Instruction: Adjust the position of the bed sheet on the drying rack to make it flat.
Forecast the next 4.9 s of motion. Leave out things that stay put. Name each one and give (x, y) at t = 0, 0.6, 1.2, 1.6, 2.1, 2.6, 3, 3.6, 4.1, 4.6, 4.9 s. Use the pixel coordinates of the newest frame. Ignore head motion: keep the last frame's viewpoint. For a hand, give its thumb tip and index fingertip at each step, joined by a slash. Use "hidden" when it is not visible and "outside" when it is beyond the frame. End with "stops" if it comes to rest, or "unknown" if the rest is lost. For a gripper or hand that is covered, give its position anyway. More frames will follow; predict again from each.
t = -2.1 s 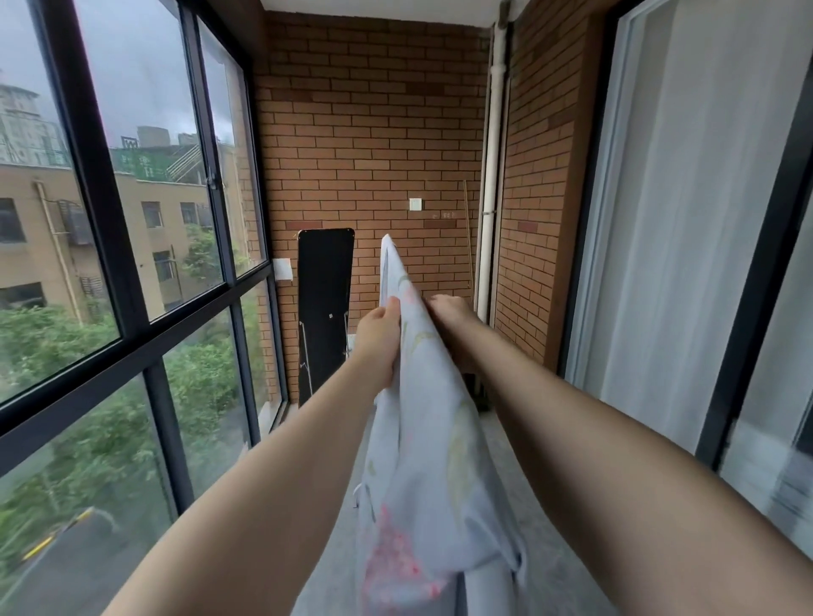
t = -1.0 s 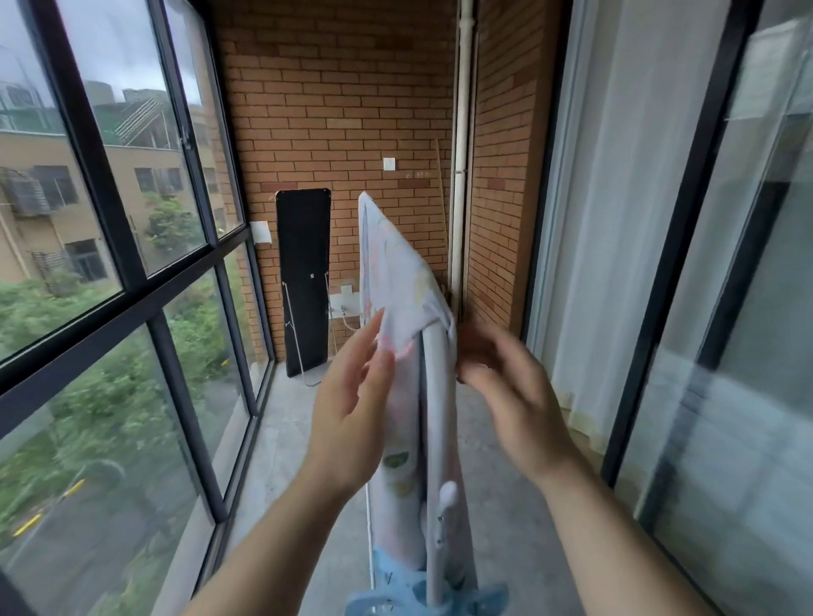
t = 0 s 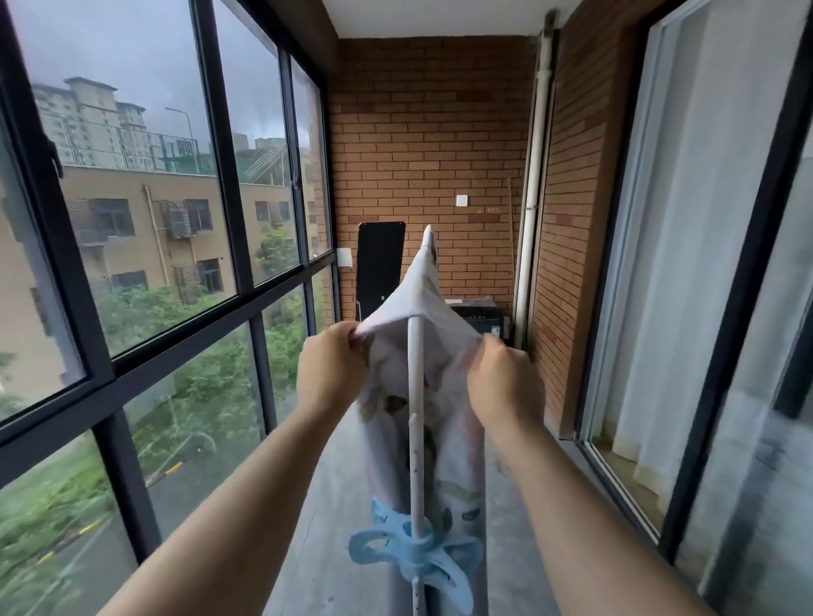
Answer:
floral bed sheet: (432, 368) (401, 370) (398, 377) (400, 379) (432, 383) (435, 408) (437, 410) (440, 464) (414, 550) (420, 523) (417, 525)
left hand: (354, 334)/(361, 351) (391, 314)/(391, 338) (399, 297)/(405, 280) (394, 306)/(402, 302) (365, 336)/(372, 354) (364, 395)/(357, 421) (371, 456)/(363, 473) (382, 532)/(374, 554) (386, 604)/outside outside outside
right hand: (481, 344)/(481, 346) (438, 322)/(438, 311) (440, 305)/(426, 291) (446, 312)/(438, 299) (475, 351)/(472, 352) (479, 405)/(483, 416) (464, 464)/(468, 477) (478, 519)/(473, 528) (473, 603)/(478, 599) outside outside

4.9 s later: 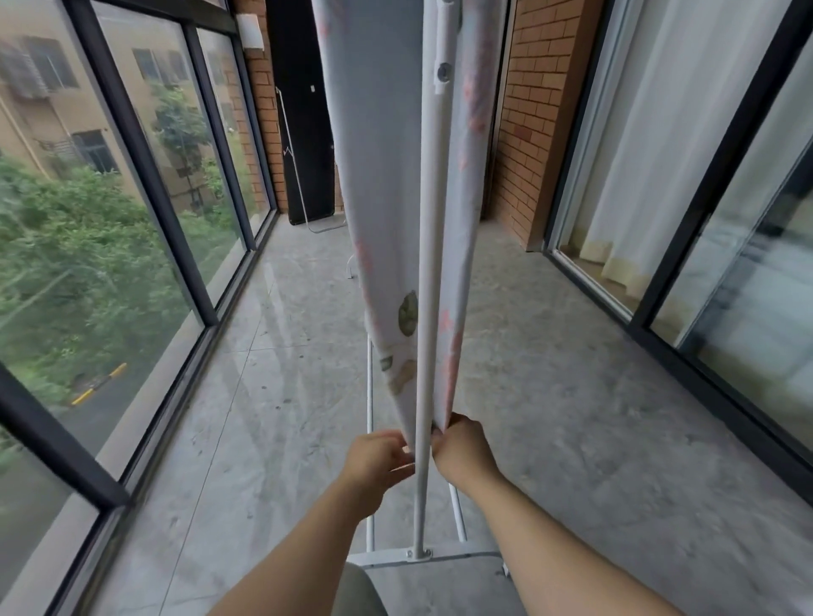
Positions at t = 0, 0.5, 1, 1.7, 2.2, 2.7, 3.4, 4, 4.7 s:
floral bed sheet: (396, 191) (396, 220) (426, 229) (330, 94) stops
left hand: (399, 460)/(417, 451) (426, 466)/(429, 462) (430, 464)/(430, 459) (729, 305)/(788, 326) (784, 71)/outside (667, 73)/(687, 58) (512, 70)/(522, 60) (432, 96)/(432, 96) (423, 175)/(421, 178)
right hand: (437, 427)/(429, 440) (429, 454)/(423, 464) (437, 454)/(427, 454) outside outside outside/(783, 33) (556, 49)/(558, 60) (458, 66)/(465, 75) (421, 156)/(423, 158)

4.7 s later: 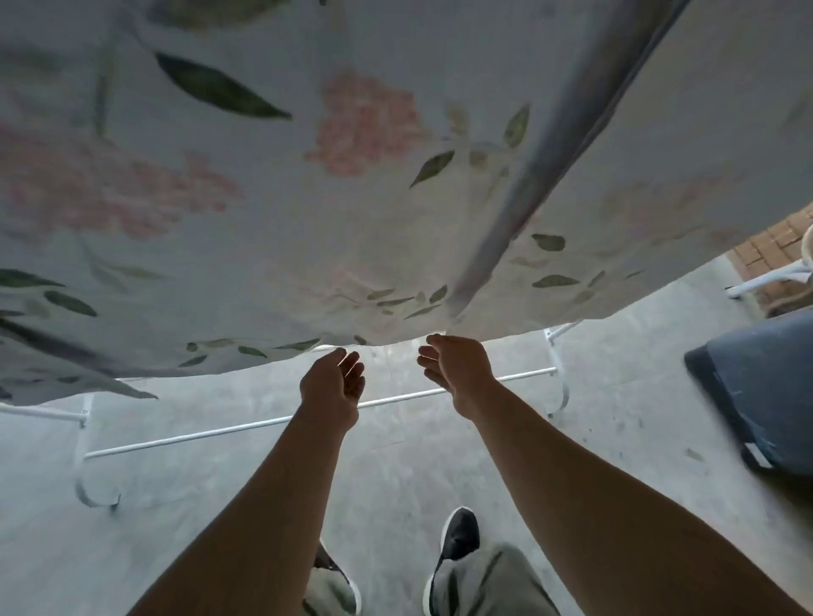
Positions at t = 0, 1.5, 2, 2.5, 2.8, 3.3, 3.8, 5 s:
floral bed sheet: (356, 171) (379, 208) (404, 218) (430, 217) (417, 215) (291, 220) (260, 204) (224, 210)
left hand: (349, 354)/(350, 351) (318, 308)/(325, 303) (416, 329)/(408, 311) (432, 319)/(428, 308) (433, 313)/(432, 307) (308, 326)/(311, 311) (223, 329)/(220, 311) (199, 329)/(211, 316)
right hand: (432, 341)/(425, 345) (441, 308)/(441, 301) (464, 346)/(464, 319) (490, 316)/(503, 299) (477, 316)/(498, 290) (390, 338)/(379, 312) (367, 319)/(369, 310) (316, 327)/(318, 307)

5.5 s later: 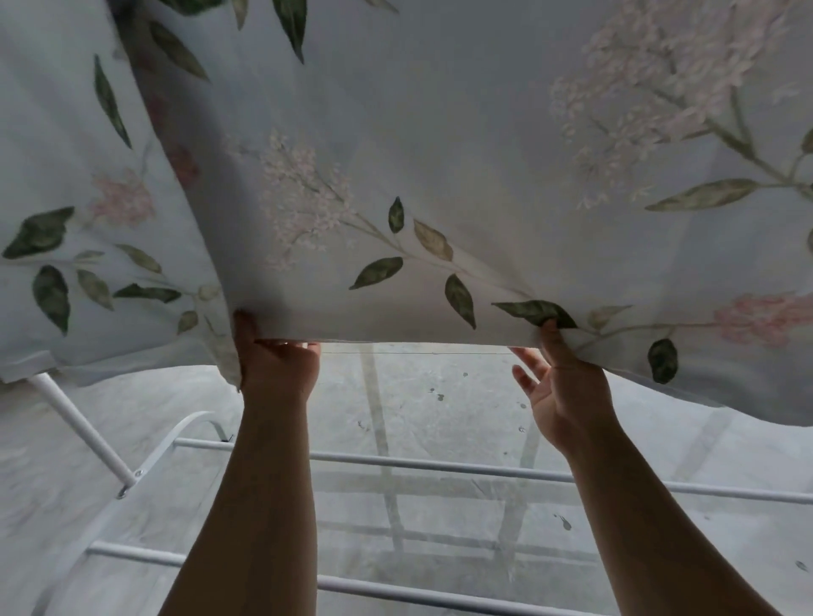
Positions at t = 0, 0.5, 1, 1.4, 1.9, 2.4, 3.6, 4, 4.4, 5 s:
floral bed sheet: (426, 178) (398, 187) (369, 187) (358, 183) (312, 194) (267, 204) (373, 200) (373, 200) (812, 151) (754, 130)
left hand: (257, 299)/(270, 290) (249, 318)/(249, 322) (244, 337)/(249, 324) (240, 335)/(250, 328) unknown
right hand: (541, 323)/(548, 311) (530, 326)/(535, 318) (519, 326)/(525, 317) (516, 326)/(518, 317) unknown

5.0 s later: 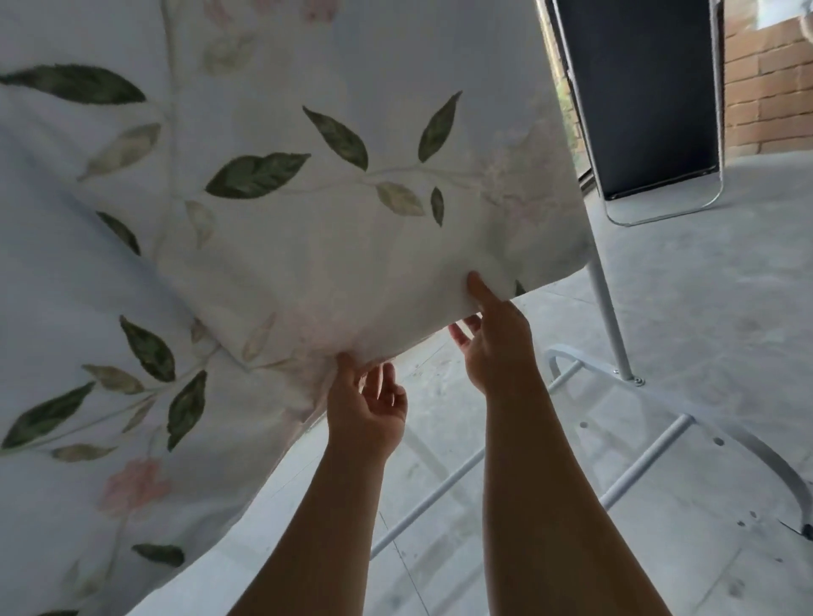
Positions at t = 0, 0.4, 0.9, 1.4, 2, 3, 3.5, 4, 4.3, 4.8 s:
floral bed sheet: (254, 241) (270, 232) (271, 230) (261, 208) (244, 209) (260, 218) (255, 229) (212, 243) (207, 250) (220, 260)
left hand: (359, 344)/(374, 353) (346, 324)/(362, 317) (368, 323)/(368, 316) (356, 322)/(362, 332) (357, 322)/(365, 335) (385, 333)/(384, 330) (383, 335)/(386, 331) (341, 373)/(362, 373) (272, 412)/(273, 391) (256, 420)/(272, 423)
right hand: (465, 278)/(470, 277) (447, 282)/(449, 278) (470, 284)/(483, 278) (550, 242)/(558, 244) (442, 282)/(438, 255) (488, 276)/(489, 271) (467, 282)/(461, 287) (394, 322)/(400, 318) (404, 321)/(396, 320) (382, 331)/(372, 342)

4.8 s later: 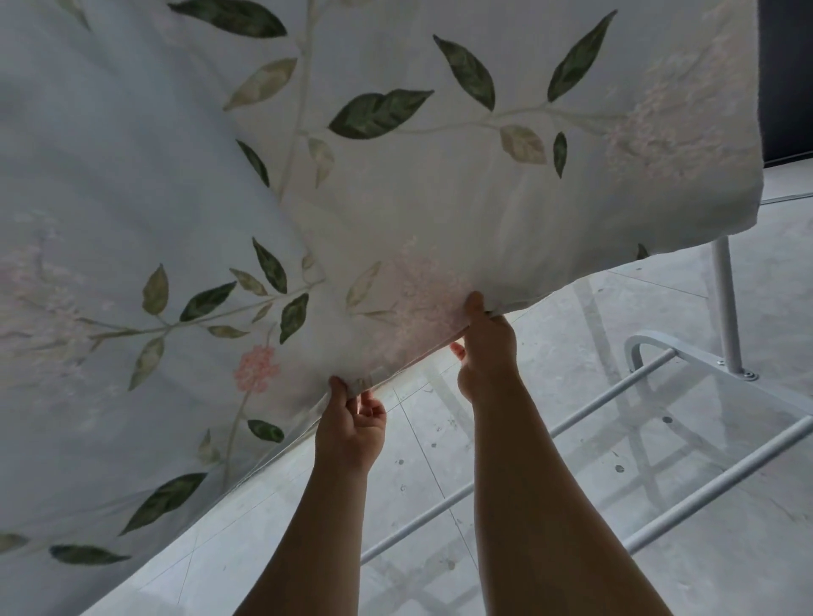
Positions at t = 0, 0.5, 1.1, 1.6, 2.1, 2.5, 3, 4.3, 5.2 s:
floral bed sheet: (305, 222) (290, 230) (286, 239) (285, 237) (284, 237) (284, 233) (288, 237) (181, 308) (48, 423)
left hand: (341, 371)/(355, 375) (330, 389)/(327, 390) (308, 393)/(315, 403) (306, 393)/(309, 395) (305, 393)/(307, 394) (305, 392)/(309, 392) (306, 389)/(311, 389) (142, 472)/(161, 459) (115, 524)/(151, 501)
right hand: (472, 293)/(461, 303) (469, 291)/(468, 293) (474, 298)/(470, 302) (459, 304)/(466, 320) (460, 302)/(455, 331) (456, 299)/(443, 332) (445, 312)/(441, 318) (335, 378)/(340, 380) (187, 484)/(204, 454)

